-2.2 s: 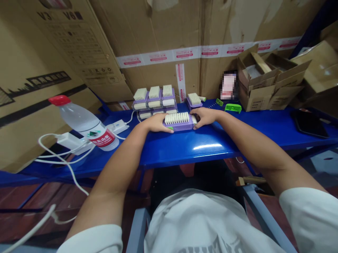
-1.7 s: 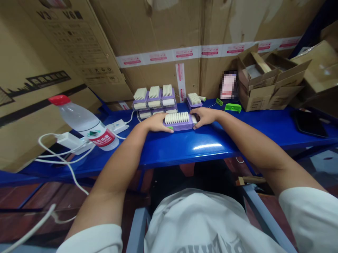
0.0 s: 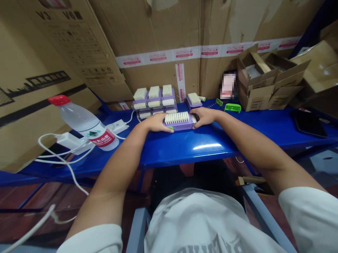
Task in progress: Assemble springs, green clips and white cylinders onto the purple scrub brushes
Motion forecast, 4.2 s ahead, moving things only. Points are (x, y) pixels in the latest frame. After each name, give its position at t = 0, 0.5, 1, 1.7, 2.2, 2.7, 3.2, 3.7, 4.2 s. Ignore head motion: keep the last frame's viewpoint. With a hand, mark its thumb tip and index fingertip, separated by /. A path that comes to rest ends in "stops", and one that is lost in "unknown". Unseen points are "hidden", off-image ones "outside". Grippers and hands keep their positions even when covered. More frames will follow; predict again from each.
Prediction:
purple scrub brush: (180, 121) (180, 121) (180, 120) (190, 129) (188, 120) (187, 118) (186, 116) (184, 110) (183, 105)
left hand: (173, 132)/(174, 118) (173, 133)/(175, 118) (173, 133)/(175, 118) (177, 128)/(172, 123) (180, 135)/(176, 131) (184, 135)/(175, 132) (183, 132)/(175, 132) (182, 131)/(178, 130) (183, 130)/(183, 117)
right hand: (193, 129)/(188, 116) (193, 130)/(188, 117) (194, 130)/(188, 116) (197, 134)/(207, 132) (186, 125)/(202, 131) (185, 123)/(200, 129) (190, 132)/(202, 128) (189, 123)/(200, 124) (186, 114)/(195, 118)

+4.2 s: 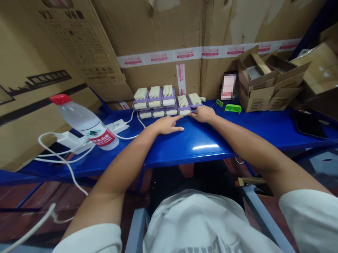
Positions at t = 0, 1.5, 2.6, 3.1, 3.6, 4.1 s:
purple scrub brush: (195, 100) (196, 105) (207, 114) (207, 116) (204, 115) (203, 118)
right hand: (186, 115)/(195, 118) (197, 108)/(199, 105) (205, 108)/(202, 106) (207, 111)/(202, 109) (202, 108)/(199, 107) (203, 113)/(199, 112)

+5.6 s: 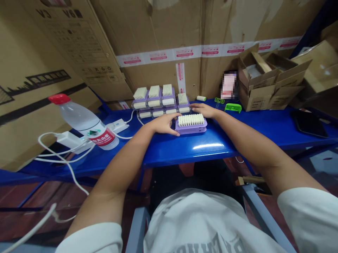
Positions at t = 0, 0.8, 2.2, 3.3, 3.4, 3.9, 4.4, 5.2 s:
purple scrub brush: (191, 124) (191, 124) (180, 124) (181, 137) (184, 139) (187, 134) (184, 120) (184, 120)
green plastic clip: (233, 108) (233, 108) (214, 108) (217, 114) (218, 113) (219, 113) (198, 120) (198, 121)
metal spring with green end piece: (217, 103) hidden (205, 116) (205, 106) stops
left hand: (179, 137)/(182, 117) (178, 136)/(181, 116) (175, 132)/(177, 113) (173, 137)/(182, 124) (174, 136)/(175, 126) (177, 138)/(184, 122) (180, 130)/(178, 115) (181, 130)/(177, 117)
right hand: (191, 110)/(186, 108) (207, 101)/(209, 97) (215, 113)/(211, 106) (217, 123)/(211, 114) (220, 123)/(213, 114) (221, 122)/(214, 113) (197, 131)/(192, 120) (197, 131)/(192, 121)

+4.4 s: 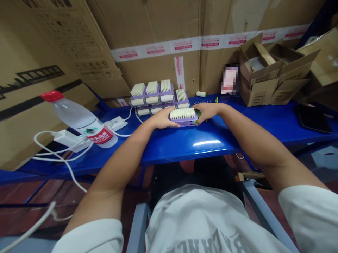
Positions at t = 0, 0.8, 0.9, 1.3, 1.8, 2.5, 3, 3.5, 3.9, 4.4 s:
purple scrub brush: (183, 117) (184, 116) (183, 116) (183, 116) (180, 118) (176, 116) (179, 118) (180, 117) (179, 117) (186, 117)
green plastic clip: (198, 117) (198, 117) (198, 117) (196, 116) (201, 114) (213, 110) (207, 112) (209, 111) (211, 110) (200, 118)
metal spring with green end piece: (206, 101) (206, 101) (206, 101) (206, 101) (206, 101) (206, 101) (206, 101) (203, 105) (201, 107) hidden
left hand: (179, 127)/(177, 112) (181, 127)/(176, 114) (181, 127)/(176, 114) (181, 127)/(176, 114) (171, 128)/(175, 114) (169, 126)/(173, 110) (175, 128)/(176, 113) (173, 127)/(174, 110) (173, 128)/(174, 112) (180, 128)/(178, 117)
right hand: (196, 128)/(191, 116) (197, 128)/(192, 118) (197, 128)/(192, 117) (195, 128)/(192, 117) (203, 127)/(194, 114) (211, 122)/(206, 110) (207, 124)/(200, 111) unknown

